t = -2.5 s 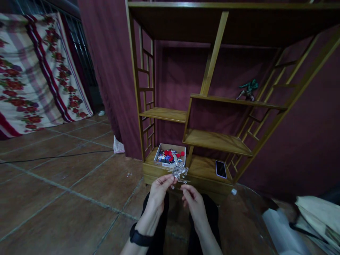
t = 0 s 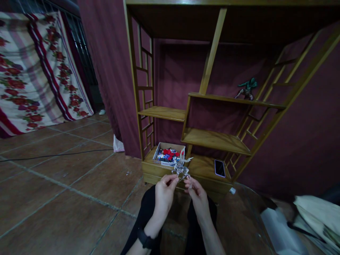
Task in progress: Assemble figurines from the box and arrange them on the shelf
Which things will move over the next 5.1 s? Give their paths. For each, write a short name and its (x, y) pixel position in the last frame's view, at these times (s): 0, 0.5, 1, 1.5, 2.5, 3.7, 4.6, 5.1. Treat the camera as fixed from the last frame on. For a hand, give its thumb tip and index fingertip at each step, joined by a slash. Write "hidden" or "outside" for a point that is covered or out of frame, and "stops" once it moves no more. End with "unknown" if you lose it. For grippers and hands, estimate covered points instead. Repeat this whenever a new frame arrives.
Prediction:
left hand: (179, 180)/(179, 177) (181, 181)/(182, 178) (179, 176)/(178, 172) (179, 175)/(179, 172) (175, 176)/(177, 176) (176, 175)/(175, 169) (185, 183)/(184, 180) (186, 185)/(186, 177)
right hand: (190, 187)/(188, 178) (193, 182)/(189, 178) (196, 181)/(192, 176) (195, 181)/(191, 176) (193, 180)/(189, 174) stops

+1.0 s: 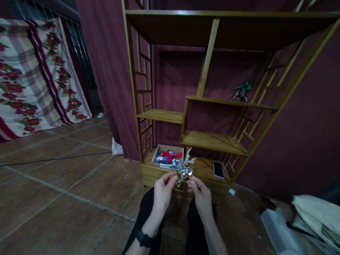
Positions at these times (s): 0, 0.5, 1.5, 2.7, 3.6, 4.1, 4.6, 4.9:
silver reindeer figurine: (185, 172) (184, 172) (178, 171) (182, 170) (184, 171) (186, 173) (183, 172) (181, 171)
left hand: (177, 177)/(176, 173) (177, 175)/(177, 173) (174, 177)/(175, 177) (174, 176)/(174, 171) (183, 184)/(182, 181) (184, 186)/(184, 178) (178, 183)/(176, 178) (177, 182)/(178, 178)

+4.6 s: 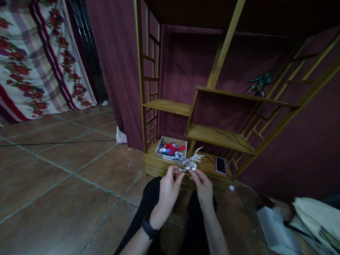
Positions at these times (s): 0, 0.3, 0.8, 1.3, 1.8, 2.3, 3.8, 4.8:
silver reindeer figurine: (189, 165) (187, 164) (185, 165) (188, 168) (193, 170) (194, 171) (192, 164) (192, 166)
left hand: (184, 176)/(181, 170) (182, 175)/(183, 170) (180, 173)/(182, 169) (181, 175)/(182, 174) (186, 178)/(186, 175) (186, 176)/(186, 174) (182, 169)/(187, 168) (184, 170)/(187, 171)
right hand: (195, 174)/(192, 170) (193, 175)/(191, 170) (191, 178)/(190, 171) (189, 180)/(189, 174) (191, 183)/(190, 178) (190, 185)/(190, 180) (193, 179)/(190, 174) (201, 176)/(197, 172)

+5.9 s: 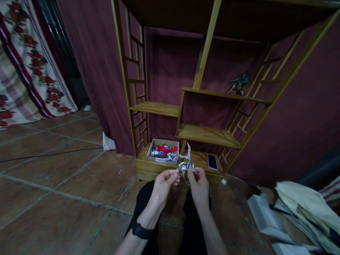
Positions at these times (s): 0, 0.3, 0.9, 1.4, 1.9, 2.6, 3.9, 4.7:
left hand: (179, 175)/(180, 172) (180, 176)/(180, 174) (178, 174)/(179, 172) (177, 174)/(179, 173) (177, 177)/(180, 175) (184, 182)/(183, 178) (188, 178)/(189, 180) (181, 179)/(182, 178)
right hand: (190, 172)/(191, 171) (191, 171)/(191, 171) (191, 173)/(190, 168) (194, 173)/(192, 168) (197, 173)/(194, 168) (194, 175)/(193, 168) (192, 178)/(190, 174) (189, 181)/(186, 176)

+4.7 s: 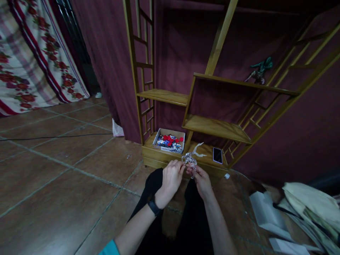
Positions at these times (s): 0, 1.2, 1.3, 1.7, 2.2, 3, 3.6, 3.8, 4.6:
silver reindeer figurine: (190, 161) (183, 157) (182, 157) (180, 156) (183, 155) (181, 155) (181, 154) (180, 153) (165, 156)
left hand: (185, 167)/(186, 167) (176, 161)/(179, 154) (176, 161)/(178, 154) (175, 158)/(175, 155) (175, 155)/(177, 154) (175, 157)/(176, 156) (176, 155)/(178, 155) (177, 154)/(177, 156) (162, 158)/(163, 161)
right hand: (193, 170)/(190, 166) (183, 162)/(182, 159) (183, 162)/(181, 159) (182, 160)/(181, 157) (183, 158)/(183, 156) (182, 160)/(182, 159) (182, 159)/(182, 158) (181, 159)/(181, 158) (170, 161)/(168, 159)

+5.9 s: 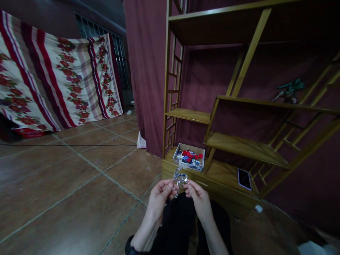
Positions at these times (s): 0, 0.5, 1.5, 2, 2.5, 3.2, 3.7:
silver reindeer figurine: (180, 178) (183, 178) (184, 178) (184, 179) (173, 178) (174, 177) (175, 176)
left hand: (174, 184)/(175, 182) (179, 183)/(179, 182) (180, 181)/(182, 182) (179, 181)/(181, 181) (173, 182)/(175, 181) (169, 180)/(170, 181) (170, 179)/(171, 179)
right hand: (190, 186)/(187, 180) (195, 187)/(191, 180) (195, 186)/(192, 181) (194, 186)/(190, 181) (183, 185)/(179, 180) (184, 183)/(181, 179) (184, 182)/(180, 178)

